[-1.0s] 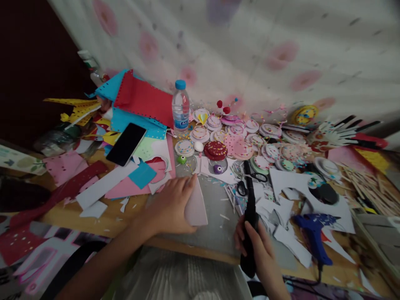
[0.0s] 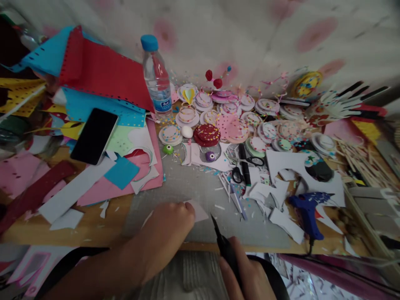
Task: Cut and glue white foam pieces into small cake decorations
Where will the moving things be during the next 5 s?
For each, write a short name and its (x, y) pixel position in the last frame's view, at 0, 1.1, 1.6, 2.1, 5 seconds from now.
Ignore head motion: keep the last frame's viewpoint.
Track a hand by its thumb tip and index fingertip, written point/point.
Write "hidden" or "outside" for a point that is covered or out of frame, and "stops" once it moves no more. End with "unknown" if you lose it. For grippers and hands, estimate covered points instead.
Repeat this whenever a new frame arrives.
white foam sheet: (194, 212) (194, 209) (194, 210) (195, 209) (189, 196)
black utility knife: (226, 250) (222, 246) (222, 240) (223, 234) (224, 206)
left hand: (176, 215)/(187, 220) (177, 214)/(187, 219) (176, 214)/(188, 219) (175, 213)/(186, 216) (188, 225)/(189, 186)

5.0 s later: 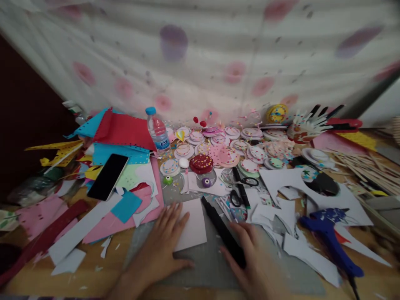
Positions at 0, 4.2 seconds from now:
white foam sheet: (189, 224) (184, 233)
black utility knife: (224, 232) (217, 267)
left hand: (191, 261)/(189, 213) (173, 237)/(176, 243)
right hand: (228, 243)/(229, 226) (222, 293)/(222, 276)

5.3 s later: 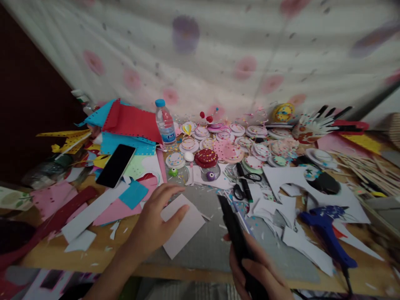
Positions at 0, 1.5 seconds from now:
white foam sheet: (183, 226) (207, 242)
black utility knife: (238, 243) (241, 209)
left hand: (183, 205)/(184, 191) (207, 231)/(204, 226)
right hand: (244, 254)/(223, 237) (225, 222)/(229, 211)

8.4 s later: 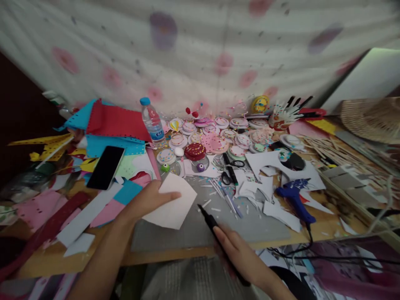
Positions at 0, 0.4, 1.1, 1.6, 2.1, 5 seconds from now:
white foam sheet: (171, 203) (176, 227) (179, 222) (183, 216) (182, 216) (183, 227)
black utility knife: (221, 242) (230, 220) (235, 213) (233, 218) (211, 229) (204, 236)
left hand: (181, 195)/(177, 196) (178, 211)/(176, 208) (187, 208)/(185, 185) (180, 230)/(189, 211) (169, 221)/(176, 227) (168, 232)/(181, 229)
right hand: (215, 226)/(216, 246) (217, 220)/(220, 222) (225, 210)/(226, 210) (224, 214)/(222, 213) (211, 231)/(205, 235) (208, 250)/(203, 244)

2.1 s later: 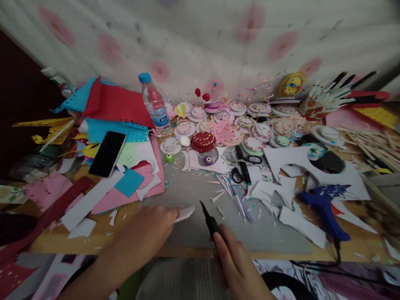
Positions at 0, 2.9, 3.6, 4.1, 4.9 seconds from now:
white foam sheet: (182, 214) (185, 229) (188, 215) (203, 234) (159, 216)
black utility knife: (214, 233) (206, 235) (237, 233) (239, 227) (229, 231)
left hand: (167, 219)/(175, 226) (166, 231)/(181, 226) (191, 203)/(185, 191) (190, 210)/(193, 219) (158, 204)/(152, 194)
right hand: (214, 239)/(206, 238) (209, 252)/(204, 242) (221, 225)/(222, 222) (217, 230)/(219, 206) (218, 212)/(211, 208)

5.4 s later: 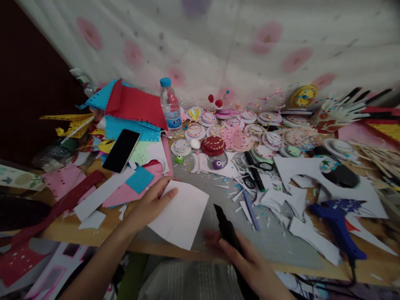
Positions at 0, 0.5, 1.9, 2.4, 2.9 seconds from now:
white foam sheet: (179, 213) (194, 230) (189, 210) stops
black utility knife: (233, 246) (256, 225) (279, 228) (263, 225) (221, 220)
left hand: (179, 188)/(180, 183) (195, 198)/(196, 194) unknown
right hand: (225, 236)/(214, 231) (241, 218)/(238, 212) (270, 219)/(267, 225) (255, 222)/(254, 222) (213, 219)/(211, 210)

